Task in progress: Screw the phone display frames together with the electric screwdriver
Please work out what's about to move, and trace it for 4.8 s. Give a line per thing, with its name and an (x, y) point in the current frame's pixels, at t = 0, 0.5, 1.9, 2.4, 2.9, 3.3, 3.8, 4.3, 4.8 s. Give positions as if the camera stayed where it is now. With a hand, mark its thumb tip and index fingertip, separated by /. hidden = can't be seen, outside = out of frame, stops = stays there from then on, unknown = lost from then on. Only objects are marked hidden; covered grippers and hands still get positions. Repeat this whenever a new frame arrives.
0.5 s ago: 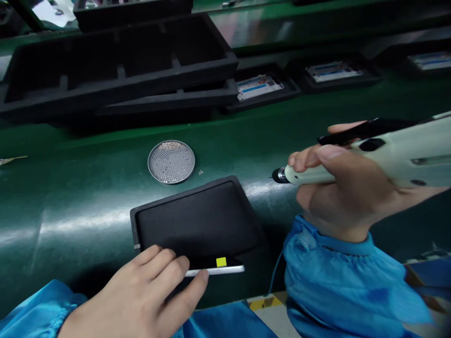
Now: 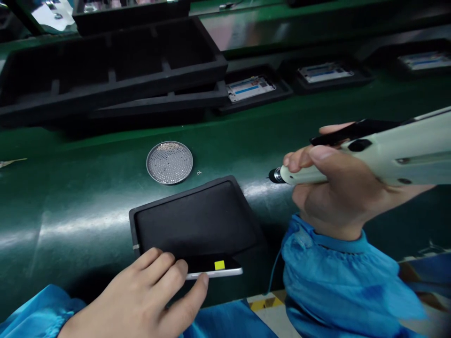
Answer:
white electric screwdriver: (377, 158) (385, 157) hidden hidden (392, 150) (419, 145) (420, 147) (418, 144) (399, 131)
left hand: (200, 337)/(206, 276) (206, 326)/(214, 273) (190, 281)/(193, 275) unknown

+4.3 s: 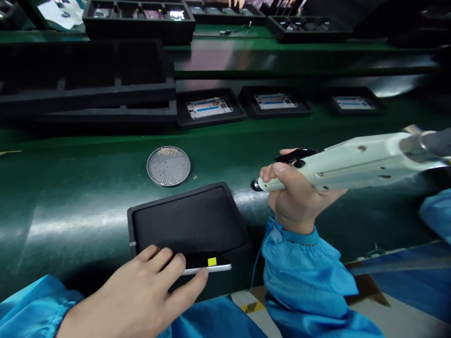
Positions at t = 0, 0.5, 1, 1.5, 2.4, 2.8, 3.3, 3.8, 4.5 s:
white electric screwdriver: (338, 165) (332, 156) (242, 137) stops
phone display frame with blue strips: (189, 269) (184, 257) (142, 305) (123, 323) (134, 309) (135, 307) (134, 309) (130, 314) (141, 306)
left hand: (174, 282)/(203, 269) (164, 253)/(188, 248) (137, 266)/(150, 284) (115, 284)/(125, 307) (120, 270)/(136, 290) (120, 274)/(138, 293) (124, 277)/(134, 298) (123, 276)/(132, 300) (136, 248)/(144, 227)
right hand: (277, 161)/(289, 159) (278, 151)/(294, 140) (206, 282)/(183, 264) (161, 295)/(160, 304) (174, 279)/(179, 285) (174, 276)/(171, 276) (172, 279)/(162, 280) (161, 285)/(150, 279) unknown

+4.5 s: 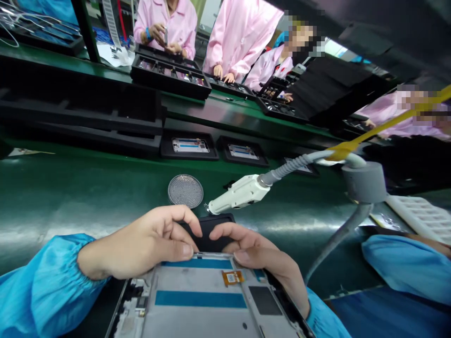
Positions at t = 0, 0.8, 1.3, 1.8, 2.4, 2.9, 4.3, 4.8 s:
white electric screwdriver: (240, 194) (240, 194) (240, 194) (307, 180) (374, 195) outside (366, 168) (340, 159)
phone display frame with blue strips: (204, 299) (203, 268) (186, 278) (193, 250) (193, 250) (193, 250) (160, 141) (140, 139)
black foam tray: (208, 239) (208, 239) (208, 239) (208, 239) (208, 239) (208, 239) (156, 139) (134, 136)
phone display frame with blue strips: (190, 146) (190, 146) (190, 146) (190, 146) (181, 138) (288, 208) (262, 210) (262, 210)
black foam tray: (190, 146) (190, 146) (190, 146) (190, 146) (181, 139) (287, 210) (262, 211) (262, 211)
phone display frame with blue strips: (243, 152) (243, 152) (243, 152) (243, 152) (243, 152) (243, 152) (243, 152) (234, 139)
black foam tray: (243, 152) (243, 152) (243, 152) (243, 152) (243, 152) (243, 152) (243, 152) (227, 143)
left hand: (201, 251)/(199, 237) (195, 235)/(199, 215) (188, 238)/(194, 237) (180, 200)/(180, 196) (157, 159)/(155, 151) (254, 222)/(254, 213) (149, 140)/(142, 133) (208, 157)/(206, 149)

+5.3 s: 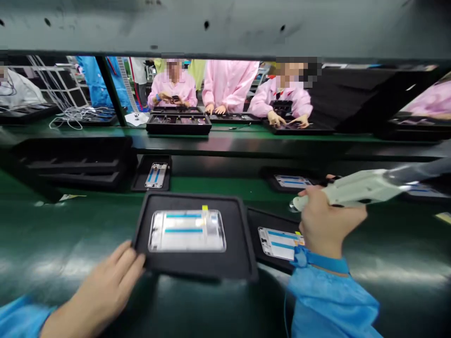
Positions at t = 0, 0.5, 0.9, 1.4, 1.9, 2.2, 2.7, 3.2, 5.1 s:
white electric screwdriver: (352, 191) (265, 202) (180, 192) (182, 195) (186, 194) (201, 217) (184, 248) (179, 246) (293, 212)
phone display frame with blue strips: (187, 231) (157, 307) (167, 292) (178, 288) (183, 286) (180, 285) (180, 287) (180, 287) (173, 290)
black foam tray: (194, 235) (181, 296) stops
left hand: (135, 267)/(146, 261) (152, 324)/(157, 322) (166, 302)/(173, 294) (172, 297)/(181, 289) (178, 295)/(185, 287) (175, 312)/(177, 293) (174, 310)/(177, 294) (172, 306)/(177, 291) (162, 308)/(176, 306)
right hand: (309, 186)/(318, 179) (231, 196)/(245, 192) (167, 198)/(170, 189) (171, 201)/(173, 193) (175, 199)/(178, 192) (197, 210)/(195, 204) (182, 239)/(174, 231) (173, 243)/(172, 231) (267, 203)/(274, 196)

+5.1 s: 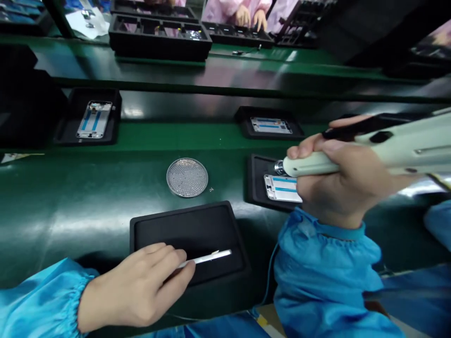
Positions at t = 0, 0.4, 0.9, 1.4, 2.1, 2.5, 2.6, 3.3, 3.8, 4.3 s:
white electric screwdriver: (381, 150) (401, 148) (390, 148) (382, 146) (381, 146) (380, 145) (380, 144) (382, 144) (390, 138) (398, 130)
phone display frame with blue strips: (194, 261) (192, 263) (194, 268) (195, 270) (196, 272) (196, 272) (196, 271) (195, 273) (182, 244) (158, 164)
black foam tray: (189, 247) (189, 247) (189, 247) (189, 247) (189, 247) (189, 247) (189, 247) (189, 247) (189, 247) (161, 166)
left hand: (178, 273)/(192, 265) (180, 277)/(194, 266) (183, 286)/(196, 272) (180, 291)/(196, 275) (185, 289)/(205, 276) (182, 285)/(206, 274) (181, 286)/(206, 274) (181, 286)/(213, 273) (179, 218)/(183, 213) (142, 152)/(138, 146)
right hand: (326, 142)/(342, 129) (318, 143)/(350, 135) (309, 147)/(334, 136) (306, 147)/(333, 134) (304, 146)/(324, 138) (304, 147)/(323, 137) (303, 146)/(321, 136) (302, 148)/(321, 136) (295, 143)/(313, 136) (324, 126)/(340, 124)

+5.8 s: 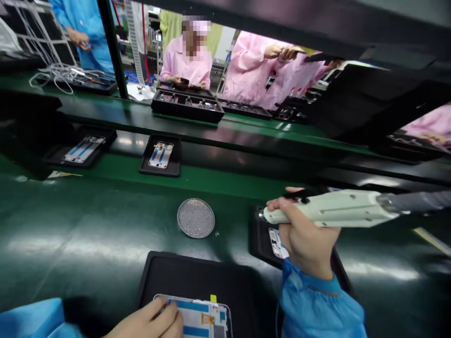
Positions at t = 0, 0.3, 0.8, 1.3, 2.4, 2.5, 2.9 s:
white electric screwdriver: (331, 210) (248, 194) (215, 189) (214, 189) (226, 255) (224, 254) (220, 258)
phone display frame with blue strips: (194, 319) (192, 290) (200, 288) (200, 288) (201, 292) stops
left hand: (183, 329)/(182, 322) (188, 304)/(189, 284) (194, 289)/(195, 280) (193, 290)/(192, 281) (190, 315)/(195, 271) stops
right hand: (277, 198)/(289, 192) (214, 194)/(220, 185) (192, 191)/(197, 185) (194, 191)/(198, 183) (205, 251)/(206, 236) (203, 251)/(204, 241) (201, 253)/(200, 244)

